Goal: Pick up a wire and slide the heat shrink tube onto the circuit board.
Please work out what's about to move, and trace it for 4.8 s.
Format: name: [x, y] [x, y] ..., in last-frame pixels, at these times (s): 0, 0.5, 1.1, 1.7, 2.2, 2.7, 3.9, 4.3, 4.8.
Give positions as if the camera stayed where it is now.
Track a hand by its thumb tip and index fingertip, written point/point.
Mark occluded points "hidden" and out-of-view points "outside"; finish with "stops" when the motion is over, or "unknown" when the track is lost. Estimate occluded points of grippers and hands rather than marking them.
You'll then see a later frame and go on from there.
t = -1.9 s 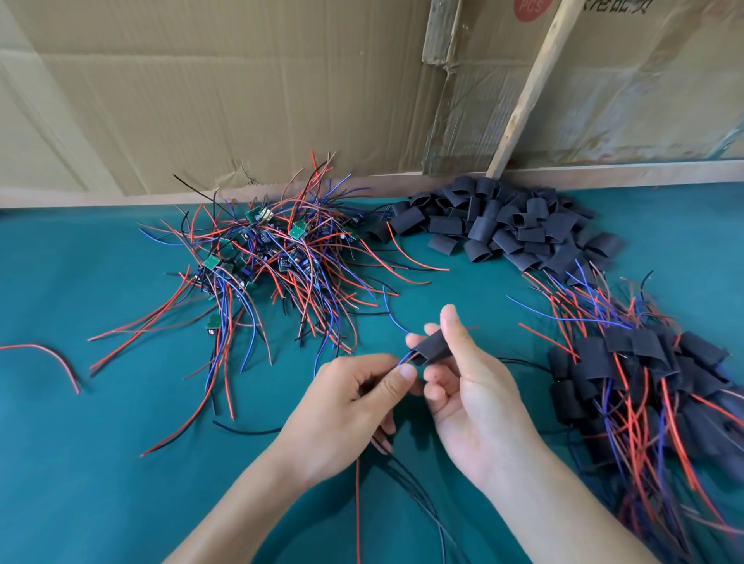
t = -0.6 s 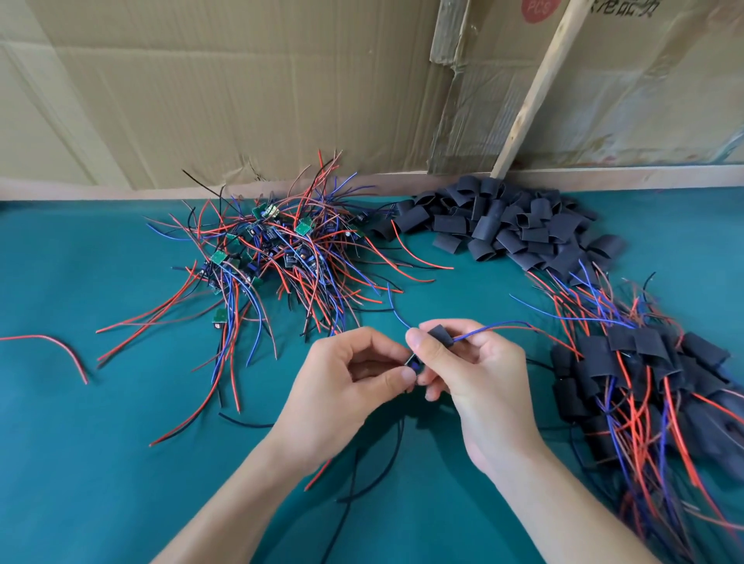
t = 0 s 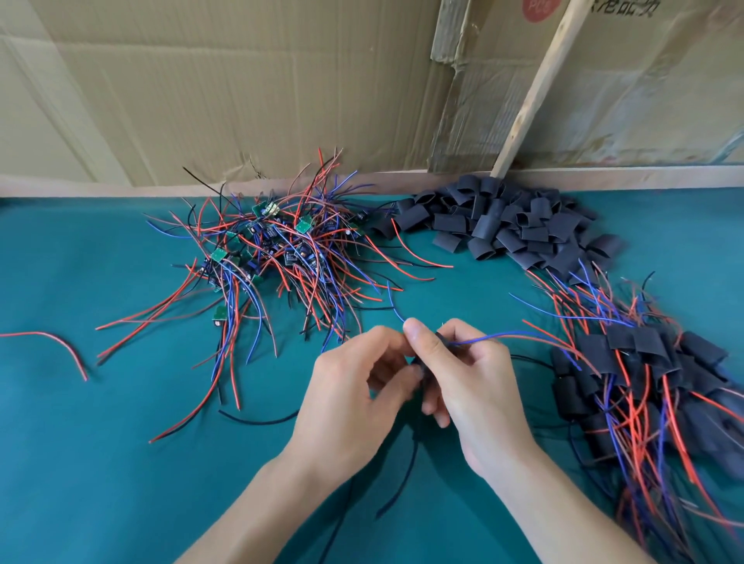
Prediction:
small circuit board with wires: hidden hidden hidden [346, 329] [372, 344] [369, 338] [362, 353] [377, 367] [385, 367]
black heat shrink tube: hidden hidden hidden hidden hidden hidden hidden [447, 230] [409, 305]
loose blue wire: hidden hidden hidden [419, 379] [414, 395] [432, 373] [322, 496] stops
left hand: [414, 369]/[417, 366] [369, 338]/[376, 344] [323, 331]/[311, 338] [415, 372]/[391, 398] [362, 337]/[366, 328] [379, 342]/[367, 315] [368, 341]/[398, 315] [376, 374]/[401, 365] [384, 376]/[410, 362]

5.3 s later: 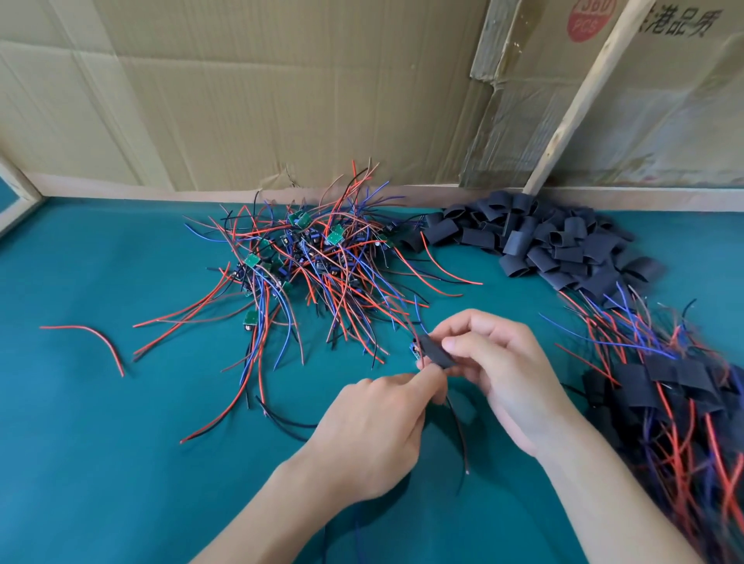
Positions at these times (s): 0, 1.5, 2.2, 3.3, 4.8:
small circuit board with wires: [421, 384] [424, 404] [421, 384] [408, 361] [415, 353]
black heat shrink tube: [434, 351] [477, 283] [455, 343] [427, 348] [421, 347]
left hand: [414, 401]/[437, 391] [412, 421]/[426, 414] [420, 403]/[434, 400] [401, 374]/[416, 336] [416, 353]/[409, 361]
right hand: [442, 345]/[431, 348] [465, 289]/[491, 287] [450, 341]/[464, 308] [430, 330]/[447, 324] [430, 334]/[419, 331]

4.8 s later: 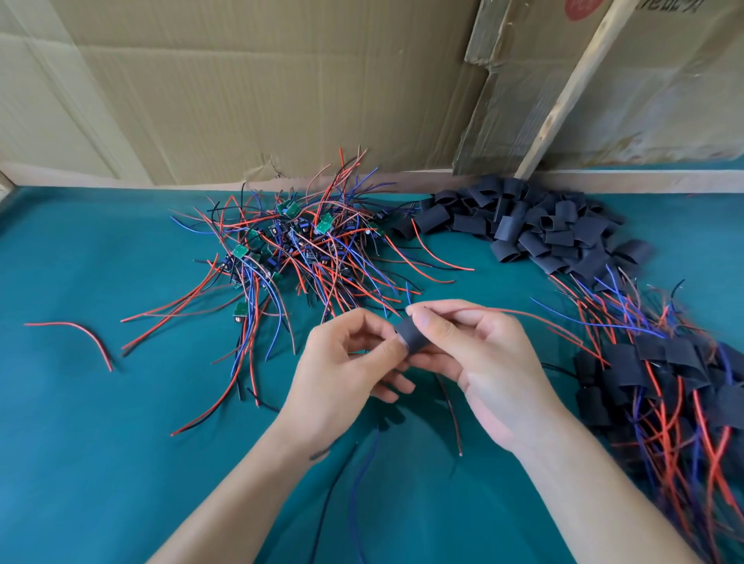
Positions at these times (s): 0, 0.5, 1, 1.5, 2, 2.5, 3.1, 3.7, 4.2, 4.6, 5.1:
small circuit board with wires: [410, 337] [410, 337] [410, 337] [457, 336] [410, 394] [409, 396] [403, 384] [393, 401] [396, 388] [407, 399] [415, 397]
black heat shrink tube: hidden hidden hidden hidden [505, 248] [500, 243] [414, 334] [415, 353] [524, 298] [524, 294] [524, 300]
left hand: [407, 339]/[400, 348] [352, 321]/[355, 324] [325, 321]/[325, 321] [393, 341]/[400, 347] [416, 356]/[435, 368] [412, 365]/[430, 365] [403, 354]/[426, 340] [394, 370]/[433, 373] [411, 387]/[442, 369] [417, 393]/[433, 388] [419, 390]/[424, 390]

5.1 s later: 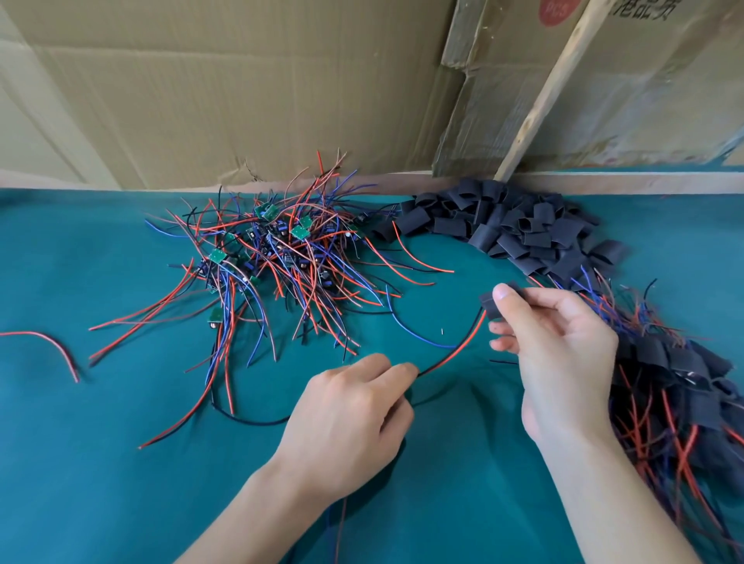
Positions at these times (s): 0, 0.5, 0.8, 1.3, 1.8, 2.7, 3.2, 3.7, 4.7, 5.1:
small circuit board with wires: [393, 401] [393, 399] [381, 397] [391, 362] [400, 363] [401, 378] [403, 370] hidden hidden hidden
black heat shrink tube: [498, 302] [498, 304] [455, 324] [436, 338] [421, 352] [412, 370] [406, 367] [480, 372] [686, 384] [686, 384]
small circuit board with wires: [302, 229] [302, 229] [302, 229] [302, 229] [302, 229] [302, 229] [302, 229] [302, 229] [320, 274] [358, 309]
left hand: [396, 394]/[402, 394] [394, 394]/[398, 395] [400, 378]/[420, 371] [390, 370]/[391, 342] [397, 380]/[405, 350] [383, 390]/[395, 363] [402, 365]/[403, 366] [359, 348]/[369, 345] [383, 357]/[369, 368] [331, 298]/[348, 307]
right hand: [506, 289]/[515, 296] [507, 290]/[514, 297] [455, 315]/[463, 315] [436, 338]/[446, 340] [415, 336]/[423, 343] [408, 363]/[406, 351] [400, 346]/[404, 357] unknown

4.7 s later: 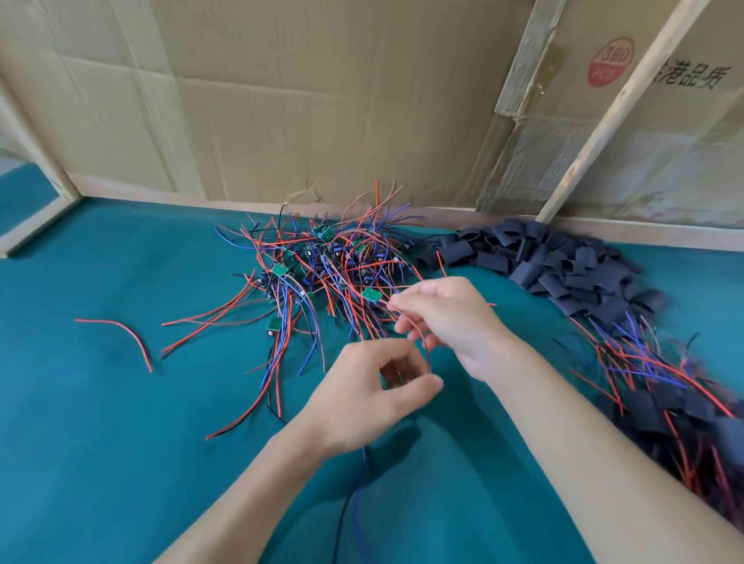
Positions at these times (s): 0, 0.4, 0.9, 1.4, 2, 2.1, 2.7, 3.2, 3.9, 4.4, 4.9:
small circuit board with wires: [372, 295] [414, 332] [418, 401] [419, 388] [409, 387] [408, 387] [413, 394] [428, 400] [425, 404] [424, 405] [428, 393]
black heat shrink tube: hidden hidden hidden [523, 276] [460, 370] [462, 369] [453, 373] [542, 336] [554, 326] [544, 334] [464, 370]
left hand: [435, 380]/[419, 389] [387, 320]/[400, 329] [424, 387]/[453, 386] [425, 376]/[448, 377] [433, 372]/[428, 393] [429, 370]/[433, 386] [431, 373]/[444, 386] [449, 390]/[463, 400] [446, 396]/[469, 409] [445, 396]/[467, 409] [450, 394]/[460, 387]
right hand: [395, 305]/[394, 315] [420, 369]/[421, 369] [502, 302]/[500, 295] [523, 290]/[520, 266] [453, 383]/[460, 357] [457, 382]/[468, 357] [453, 377]/[455, 355] [555, 333]/[561, 333] [568, 322]/[576, 322] [556, 327]/[563, 328] [471, 366]/[485, 339]

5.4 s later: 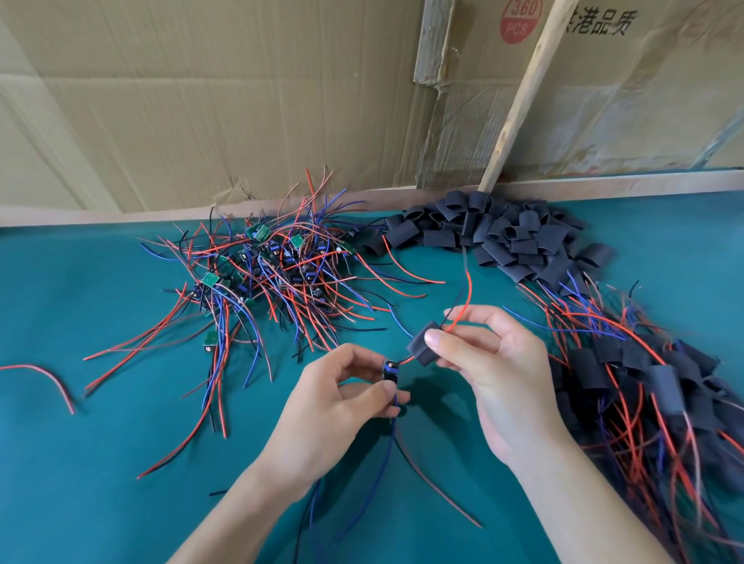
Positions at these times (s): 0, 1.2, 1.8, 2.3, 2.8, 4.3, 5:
small circuit board with wires: [391, 372] [397, 387] [636, 356] hidden hidden hidden hidden
black heat shrink tube: [427, 344] [401, 382] [636, 356] hidden hidden hidden hidden
small circuit board with wires: [341, 250] [341, 250] [341, 250] [341, 250] [348, 260] [354, 393] [360, 393]
black heat shrink tube: hidden hidden hidden hidden hidden [468, 235] [385, 355]
left hand: [388, 387]/[386, 374] [399, 397]/[394, 379] [374, 376]/[379, 387] [362, 375]/[370, 373] [358, 372]/[368, 369] [366, 355]/[382, 356] [366, 365]/[392, 340]
right hand: [428, 337]/[447, 318] [393, 365]/[404, 368] [596, 313]/[604, 326] [396, 294]/[395, 292] [388, 263]/[399, 285] [488, 238]/[492, 244] [377, 389]/[398, 374]

